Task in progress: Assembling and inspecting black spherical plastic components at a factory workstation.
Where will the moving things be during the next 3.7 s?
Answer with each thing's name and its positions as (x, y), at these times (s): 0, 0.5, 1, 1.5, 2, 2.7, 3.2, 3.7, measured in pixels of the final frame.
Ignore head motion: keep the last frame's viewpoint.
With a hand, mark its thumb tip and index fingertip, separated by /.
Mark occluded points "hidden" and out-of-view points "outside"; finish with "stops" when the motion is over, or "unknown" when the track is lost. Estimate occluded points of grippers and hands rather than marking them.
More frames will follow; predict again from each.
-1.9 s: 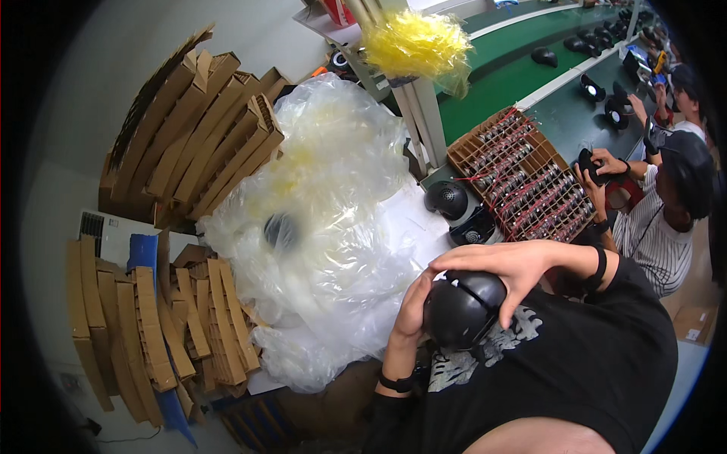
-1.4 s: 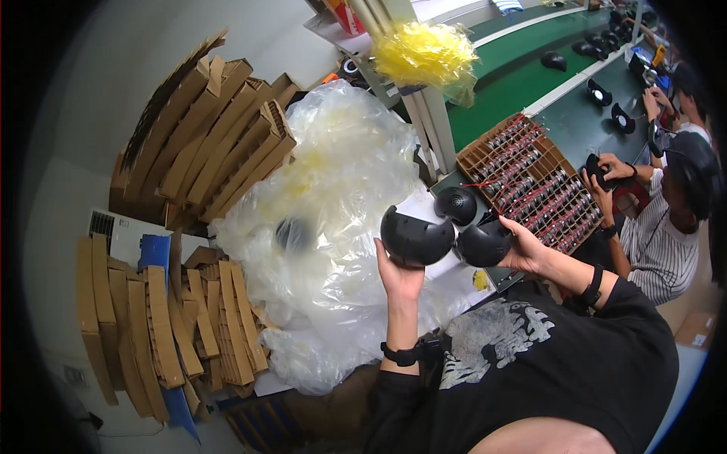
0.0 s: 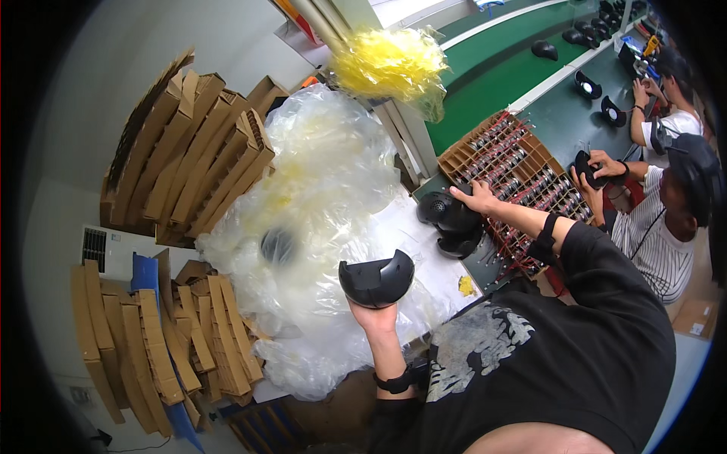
black plastic half shell: (460, 216) (481, 216) (481, 216) (481, 216) (481, 216) (481, 216) (481, 216) hidden
black plastic half shell: (376, 281) (351, 280) (336, 295) (311, 303) (392, 252) hidden hidden hidden
left hand: (347, 281)/(354, 268) (329, 282)/(334, 266) (328, 283)/(331, 270) (308, 292)/(310, 275) (361, 257)/(374, 237) (401, 340)/(401, 342) (331, 278)/(317, 274) (297, 245)/(275, 246)
right hand: (451, 192)/(470, 183) (439, 247)/(441, 245) (401, 272)/(407, 266) (433, 61)/(459, 71) (436, 264)/(415, 214) (437, 117)/(443, 99) (482, 129)/(485, 128) (393, 258)/(388, 253)

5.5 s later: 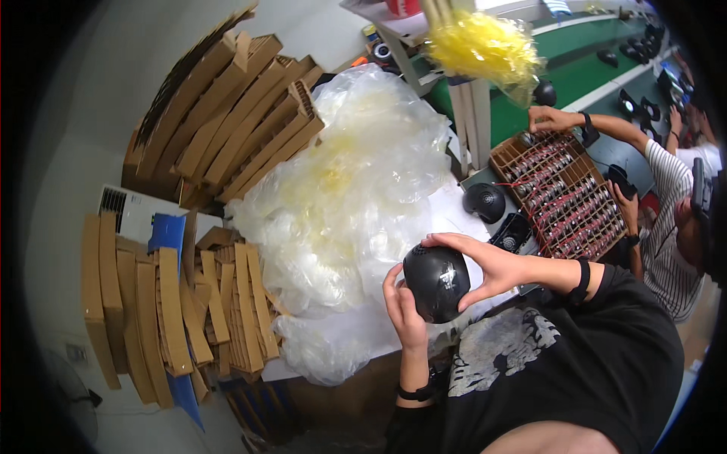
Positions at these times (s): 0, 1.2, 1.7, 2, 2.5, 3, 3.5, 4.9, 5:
black plastic half shell: (437, 281) (429, 266) (439, 260) (443, 258) (433, 236) (439, 248) (452, 276) (463, 272) (462, 275)
left hand: (400, 290)/(397, 269) (464, 296)/(428, 299) (442, 297)/(395, 284) (442, 290)/(395, 274) (405, 236)/(395, 229) (402, 267)/(388, 241) (425, 302)/(395, 267) (433, 264)/(425, 241) (428, 269)/(419, 246)
right hand: (461, 305)/(436, 234) (474, 259)/(476, 253) (471, 262)/(478, 257) (464, 258)/(475, 254) (481, 353)/(484, 350) (521, 54)/(541, 65) (539, 94)/(535, 127) (540, 131)/(525, 142) (552, 90)/(551, 86)

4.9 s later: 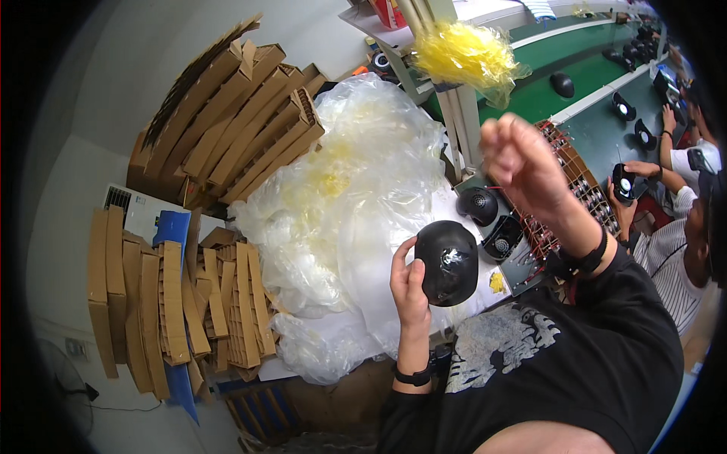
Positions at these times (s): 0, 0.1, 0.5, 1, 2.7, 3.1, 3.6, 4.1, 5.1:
black plastic half shell: (445, 262) (444, 265) (441, 266) (451, 264) (447, 278) (454, 277) (457, 276) (449, 260) (463, 269)
strip of yellowish clear tape: hidden hidden hidden hidden (450, 276) (455, 280) (461, 277) (455, 253) (477, 271)
left hand: (419, 257)/(413, 237) (414, 262)/(407, 241) (411, 263)/(409, 242) (431, 256)/(431, 234) (418, 259)/(429, 240) (429, 259)/(439, 240) (434, 256)/(444, 237) (415, 249)/(423, 231) (436, 251)/(446, 229)
right hand: (512, 125)/(500, 137) (523, 87)/(523, 84) (475, 105)/(476, 93) (474, 289)/(456, 277) (504, 90)/(504, 69) (513, 59)/(507, 49) (509, 41)/(513, 28) (552, 57)/(547, 56) (503, 271)/(497, 272)

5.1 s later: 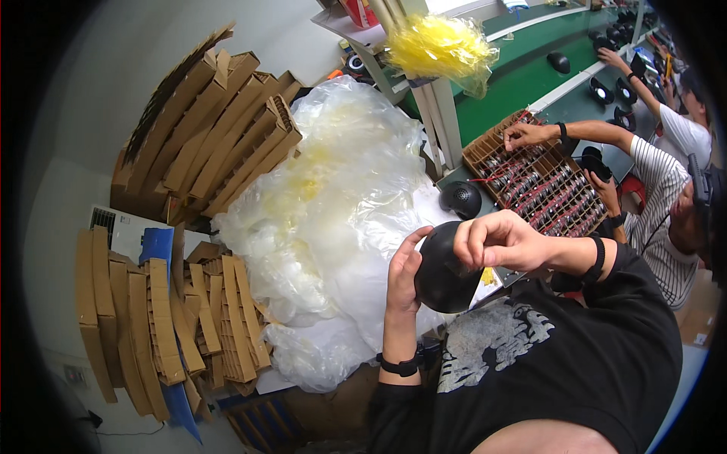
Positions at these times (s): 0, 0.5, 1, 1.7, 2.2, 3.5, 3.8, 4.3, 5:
black plastic half shell: (448, 266) (464, 258) (480, 247) (446, 256) (463, 264) (519, 213) (509, 193) (506, 96) (495, 99)
black plastic half shell: hidden (455, 292) (471, 284) (441, 295) (444, 308) (487, 247) stops
strip of yellowish clear tape: (460, 267) (490, 177) (507, 97) (456, 27) hidden hidden hidden hidden hidden
left hand: (417, 250)/(427, 226) (418, 241)/(441, 221) (475, 260)/(467, 236) (434, 266)/(426, 245) (431, 272)/(434, 243) (476, 211)/(478, 206) (496, 226)/(494, 222) (445, 65)/(404, 49) (416, 300)/(376, 288)
right hand: (487, 264)/(481, 266) (507, 180)/(495, 195) (530, 71)/(520, 77) (463, 32)/(468, 22) (493, 275)/(454, 215) (529, 199)/(515, 209) (519, 176)/(503, 182) (521, 83)/(512, 90) (490, 105)/(487, 108)

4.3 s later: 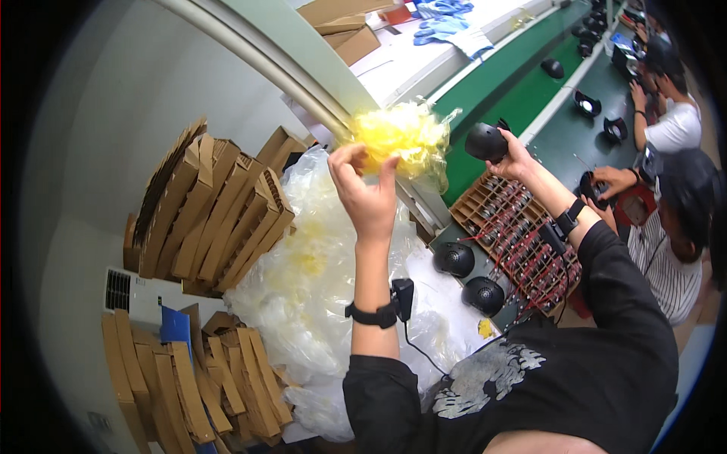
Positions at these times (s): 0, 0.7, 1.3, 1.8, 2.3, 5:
empty clear plastic bag: (392, 312) (392, 312) (383, 284) (340, 275) (348, 270) hidden
left hand: (406, 159)/(365, 149) (418, 358)/(380, 352) (386, 309)/(371, 305) (403, 371)/(380, 369) (353, 395)/(337, 410) unknown
right hand: (499, 127)/(492, 136) (475, 147)/(473, 151) (429, 346)/(435, 318) (348, 222)/(338, 226) (382, 324)/(363, 310) unknown

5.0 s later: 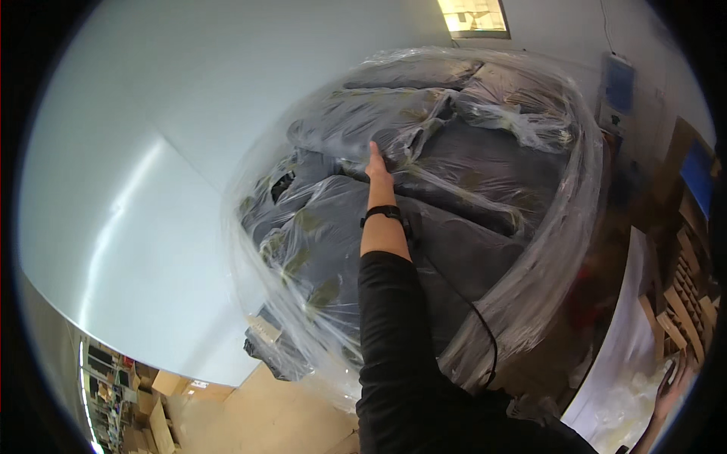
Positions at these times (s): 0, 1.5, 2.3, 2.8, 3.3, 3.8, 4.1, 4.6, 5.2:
clear bag of black shells: (369, 123) (432, 208) (419, 259) (435, 241) (441, 277) (541, 398) outside hidden hidden
left hand: (373, 142)/(381, 157) (383, 248)/(392, 244) (309, 237)/(327, 245) (324, 234)/(335, 230) (297, 202)/(313, 191) (549, 234)/(534, 195) unknown

